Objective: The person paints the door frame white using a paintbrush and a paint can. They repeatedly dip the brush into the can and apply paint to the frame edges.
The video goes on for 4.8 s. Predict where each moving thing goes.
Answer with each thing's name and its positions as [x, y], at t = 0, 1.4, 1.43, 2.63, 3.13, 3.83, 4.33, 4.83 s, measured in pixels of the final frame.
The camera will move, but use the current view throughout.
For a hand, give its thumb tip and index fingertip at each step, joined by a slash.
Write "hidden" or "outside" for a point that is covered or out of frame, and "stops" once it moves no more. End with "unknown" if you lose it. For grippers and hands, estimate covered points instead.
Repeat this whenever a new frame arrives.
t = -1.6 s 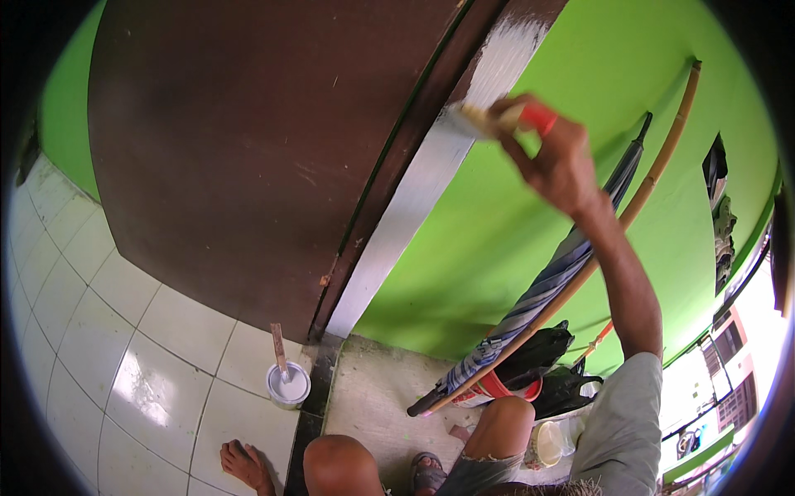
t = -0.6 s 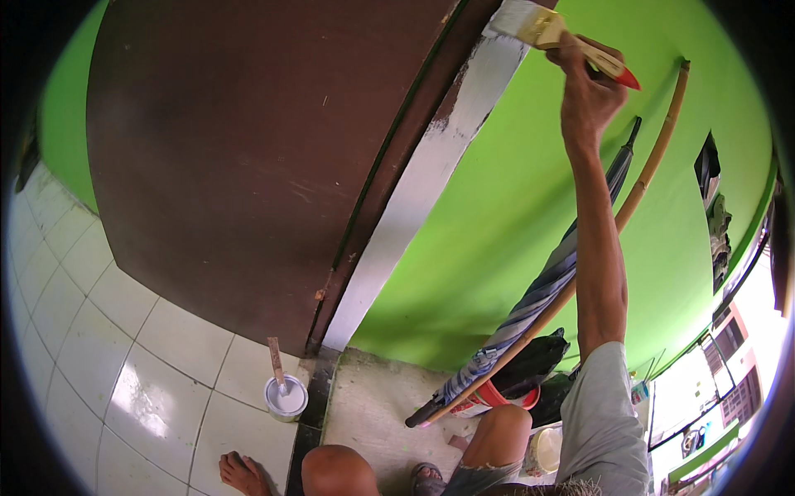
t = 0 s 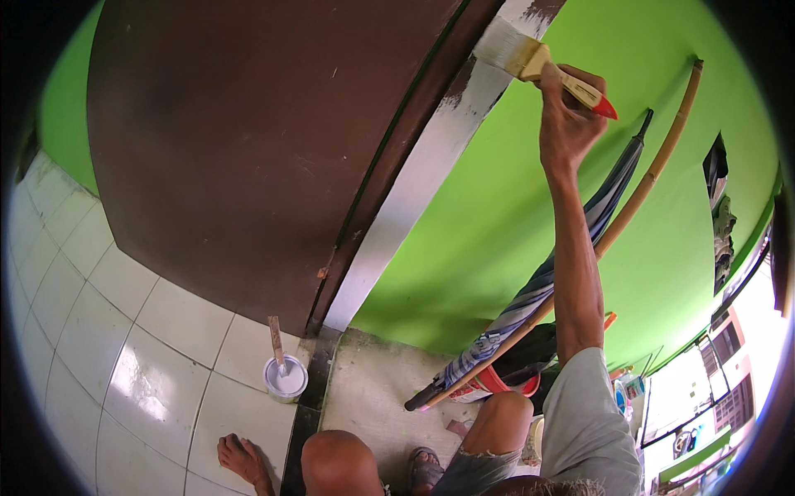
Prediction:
wooden paintbrush with red tip: [539, 67] [528, 134] [534, 134] [502, 124] [512, 107] [480, 127] [543, 14] outside
right hand: [547, 66]/[559, 71] [543, 142]/[551, 139] [548, 141]/[555, 138] [504, 133]/[519, 126] [516, 105]/[524, 92] [489, 140]/[479, 126] [552, 17]/[559, 4] outside

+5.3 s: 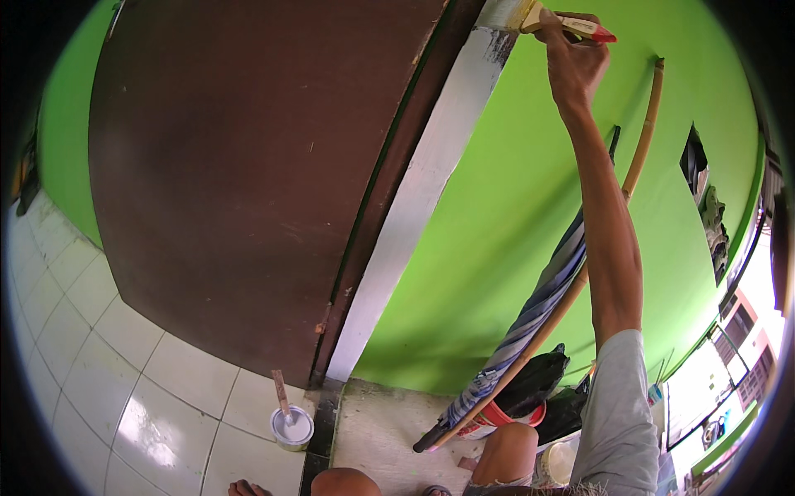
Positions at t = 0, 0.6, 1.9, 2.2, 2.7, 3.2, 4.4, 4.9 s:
wooden paintbrush with red tip: [542, 20] [553, 2] [579, 6] [525, 23] [506, 62] [514, 98] [536, 47] [494, 115]
right hand: [539, 13]/[549, 20] outside/[557, 1] outside [539, 32]/[523, 12] [522, 74]/[498, 59] [506, 105]/[502, 94] [542, 40]/[540, 35] [514, 123]/[486, 109]

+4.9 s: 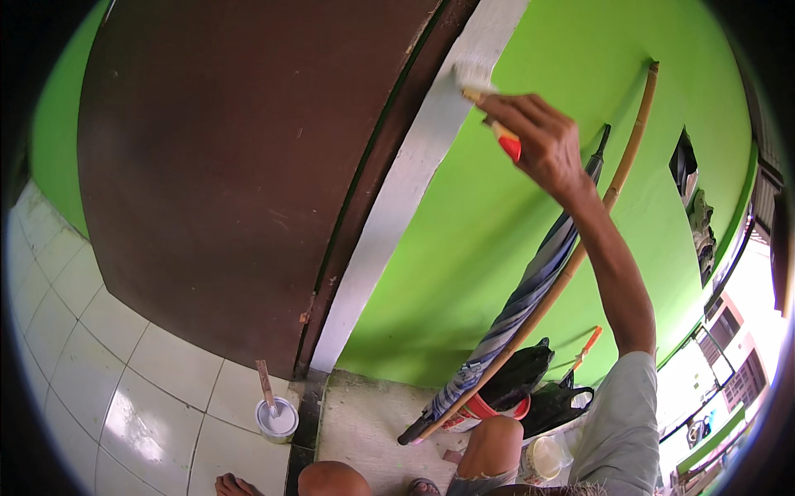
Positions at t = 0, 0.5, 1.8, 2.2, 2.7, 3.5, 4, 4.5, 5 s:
wooden paintbrush with red tip: [486, 107] [523, 24] [456, 159] [462, 260] [433, 166] [448, 120] [433, 167] [404, 234] [477, 118]
right hand: [505, 116]/[478, 101] [546, 8]/outside [471, 174]/[451, 155] [472, 262]/[471, 254] [426, 174]/[437, 157] [461, 130]/[449, 113] [431, 175]/[437, 163] [410, 255]/[404, 247] [475, 127]/[474, 105]

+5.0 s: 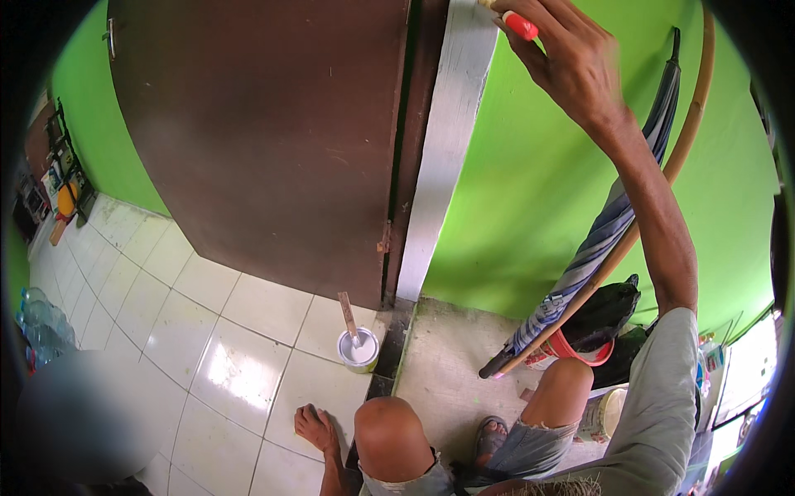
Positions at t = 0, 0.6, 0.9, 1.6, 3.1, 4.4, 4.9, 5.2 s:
wooden paintbrush with red tip: [507, 16] [493, 298] [497, 319] [483, 245] [619, 74] [669, 342] [640, 336] [592, 380]
left hand: [320, 413]/[309, 408] [346, 379]/[361, 375] [408, 384]/[388, 397] [445, 457]/[428, 456] outside outside outside outside
right hand: [510, 27]/[496, 2] [493, 309]/[493, 295] [491, 321]/[493, 320] [492, 263]/[474, 234] [624, 74]/[598, 68] [689, 313]/[659, 335] [663, 325]/[631, 334] [620, 379]/[595, 381]

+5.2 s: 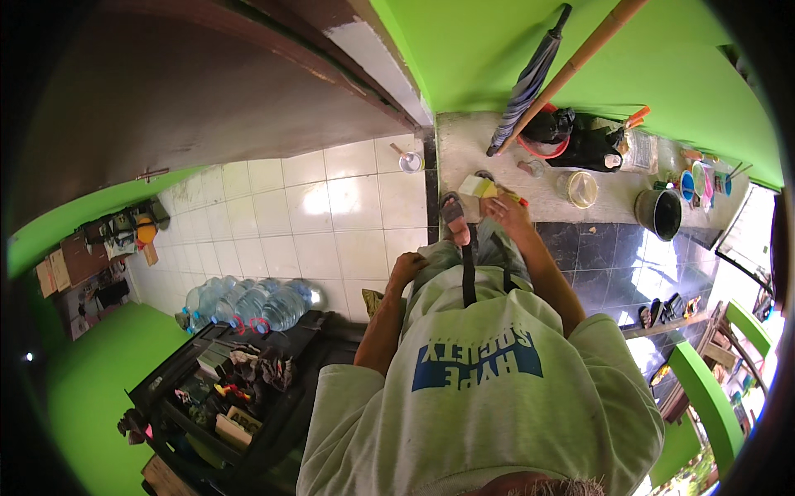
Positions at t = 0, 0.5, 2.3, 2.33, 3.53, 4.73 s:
wooden paintbrush with red tip: [489, 191] [504, 188] [445, 194] [447, 196] [447, 198] [423, 172]
can of white paint with stir stick: [411, 162] [411, 162] [411, 162] [411, 162] [411, 165] [398, 207]
left hand: [425, 260]/[422, 261] [434, 228]/[428, 238] [401, 183]/[415, 186] [402, 184]/[415, 186] [403, 158]/[414, 164] [393, 183]/[411, 198]
right hand: [499, 194]/[496, 190] [510, 192]/[505, 187] [450, 208]/[450, 199] [452, 210]/[452, 202] [455, 208]/[451, 206] [432, 181]/[432, 172]

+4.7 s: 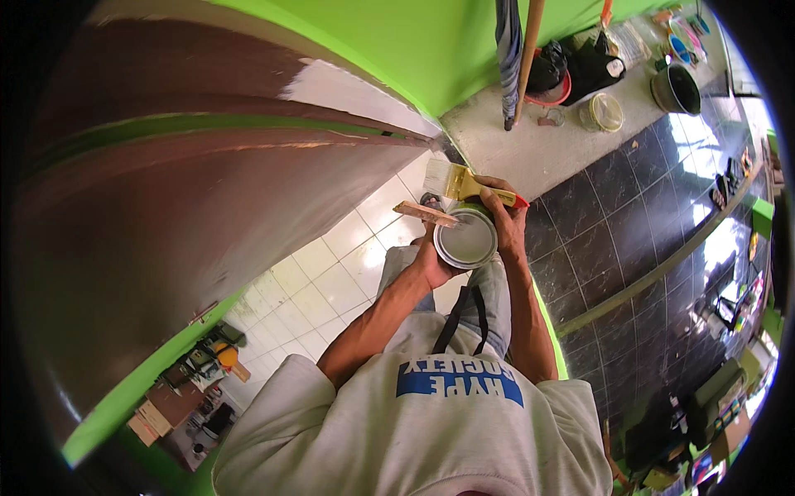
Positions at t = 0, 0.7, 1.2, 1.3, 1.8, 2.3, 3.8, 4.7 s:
wooden paintbrush with red tip: [470, 186] [465, 180] [472, 134] [474, 117] [557, 21] [597, 35] [562, 85] [535, 90]
can of white paint with stir stick: [466, 237] [470, 240] [483, 206] [495, 194] [518, 136] [497, 107] [486, 118] [445, 212]
left hand: [444, 212]/[470, 216] [416, 227]/[457, 212] [402, 208]/[461, 192] [408, 196]/[470, 178] [440, 134]/[490, 106] [418, 116]/[471, 85] [419, 135]/[463, 99] [408, 192]/[438, 157]
right hand: [485, 191]/[477, 180] [486, 188]/[472, 170] [493, 137]/[474, 123] [503, 126]/[483, 111] [606, 35]/[580, 23] [592, 12]/outside [613, 65]/[584, 80] [586, 125]/[555, 113]

